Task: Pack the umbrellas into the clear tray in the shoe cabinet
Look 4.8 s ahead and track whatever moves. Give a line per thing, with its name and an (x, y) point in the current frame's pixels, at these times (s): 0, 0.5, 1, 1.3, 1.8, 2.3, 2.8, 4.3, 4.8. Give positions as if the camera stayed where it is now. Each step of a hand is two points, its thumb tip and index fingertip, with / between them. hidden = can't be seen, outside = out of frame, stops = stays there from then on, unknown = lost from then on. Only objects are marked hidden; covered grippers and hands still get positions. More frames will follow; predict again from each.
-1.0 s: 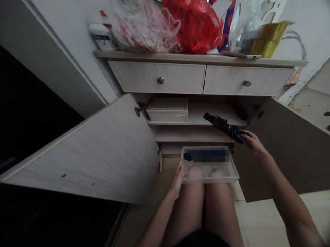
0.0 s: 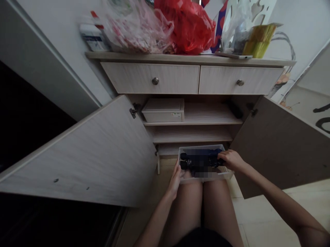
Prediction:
white plastic drawer box: (164, 111) (164, 111) (164, 111) (164, 111) (164, 111) (164, 111) (164, 111) (176, 116) (176, 116)
dark patterned folded umbrella: (235, 109) (235, 109) (233, 108) (232, 109) (226, 122) (210, 171) (204, 172) hidden hidden
left hand: (179, 165)/(179, 159) (179, 164)/(179, 159) (179, 164)/(178, 159) (178, 164)/(178, 160) (179, 164)/(179, 159) (179, 164)/(180, 158) (179, 165)/(180, 158) (179, 118)/(178, 114) (158, 113)/(160, 119)
right hand: (226, 161)/(219, 160) (221, 163)/(216, 155) (232, 117)/(236, 112) (232, 118)/(235, 115) (238, 126)/(237, 125) (229, 169)/(225, 166) (216, 169)/(213, 169) (230, 158)/(224, 157) (229, 162)/(225, 157)

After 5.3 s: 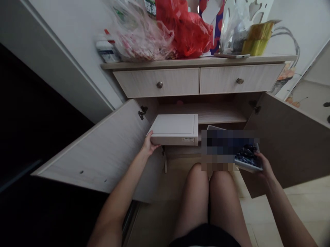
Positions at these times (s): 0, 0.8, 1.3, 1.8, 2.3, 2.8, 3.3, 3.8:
clear plastic tray: (233, 148) (227, 140) (224, 139) hidden hidden hidden hidden hidden
white plastic drawer box: (175, 130) (179, 136) (191, 137) (199, 136) (202, 122) (200, 116) (200, 113) (200, 111)
left hand: (152, 131)/(155, 131) (156, 139)/(159, 138) (168, 140)/(171, 139) (176, 140)/(179, 141) (184, 125)/(184, 126) (185, 117)/(184, 120) (193, 125)/(188, 116) (196, 124)/(192, 115)
right hand: (253, 154)/(250, 153) (245, 138)/(242, 136) (228, 134)/(226, 132) (224, 130)/(216, 135) unknown

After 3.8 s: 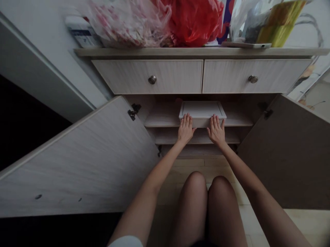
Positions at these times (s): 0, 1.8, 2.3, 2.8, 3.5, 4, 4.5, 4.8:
light wood cabinet door: (89, 165) (89, 165) (89, 165) (120, 164) (163, 135) (165, 132) stops
light wood cabinet door: (290, 155) (290, 155) (290, 155) (279, 152) (239, 133) (237, 130) stops
left hand: (196, 127)/(192, 116) (160, 146)/(164, 146) (12, 222)/(59, 188) (99, 200)/(102, 194) (188, 142)/(188, 141) (196, 126)/(195, 126) (196, 122)/(196, 122) (196, 121)/(196, 120)
right hand: (207, 128)/(211, 116) (254, 153)/(253, 153) unknown

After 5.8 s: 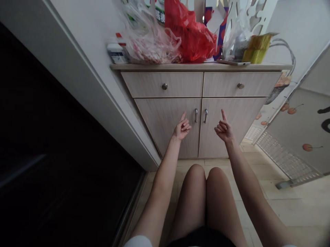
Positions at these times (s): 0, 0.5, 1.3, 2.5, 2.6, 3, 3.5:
light wood cabinet door: (170, 127) (170, 127) (171, 128) (149, 150) (146, 150) (127, 155) (116, 150)
light wood cabinet door: (232, 126) (232, 126) (230, 127) (260, 146) (264, 147) (279, 151) (281, 147)
left hand: (187, 119)/(187, 112) (187, 126)/(185, 117) (196, 122)/(197, 122) (143, 166)/(143, 165) (137, 167)/(138, 167) (110, 171)/(110, 172) (122, 176)/(105, 170)
right hand: (220, 121)/(220, 110) (219, 127)/(217, 117) (203, 118)/(204, 120) (273, 160)/(269, 162) (279, 162)/(275, 163) (310, 167)/(302, 168) (304, 173)/(313, 159)

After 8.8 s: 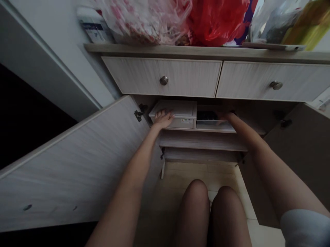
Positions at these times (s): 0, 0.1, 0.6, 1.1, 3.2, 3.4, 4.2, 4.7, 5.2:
light wood cabinet door: (85, 168) (85, 168) (85, 168) (85, 168) (129, 165) (157, 159) (173, 136) stops
light wood cabinet door: (302, 159) (302, 159) (302, 159) (302, 159) (307, 185) (278, 166) (252, 145) (250, 141) (249, 140)
left hand: (173, 115)/(172, 111) (173, 115)/(171, 111) (173, 115)/(171, 111) (173, 115)/(171, 111) (101, 213)/(101, 204) (158, 189)/(158, 183) (206, 130)/(205, 131) (206, 125)/(205, 126) (207, 126)/(206, 124)

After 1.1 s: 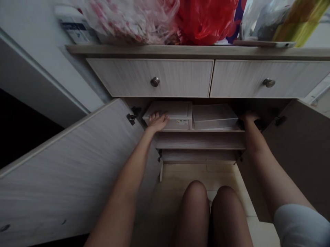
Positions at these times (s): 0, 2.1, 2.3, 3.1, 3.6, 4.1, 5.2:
light wood cabinet door: (75, 175) (123, 172) (152, 164) (169, 138) (169, 136) (168, 136) (166, 143)
light wood cabinet door: (302, 158) (304, 181) (275, 164) (249, 143) (247, 139) (245, 138) (252, 144)
left hand: (168, 117)/(166, 112) (92, 226)/(93, 216) (153, 196)/(153, 189) (202, 131)/(201, 131) (202, 125)/(201, 126) (203, 126)/(202, 124) (185, 129)/(192, 148)
right hand: (235, 114)/(249, 111) outside/(324, 199) (285, 193)/(273, 179) (216, 127)/(216, 126) (213, 122)/(213, 121) (213, 120)/(213, 120) unknown

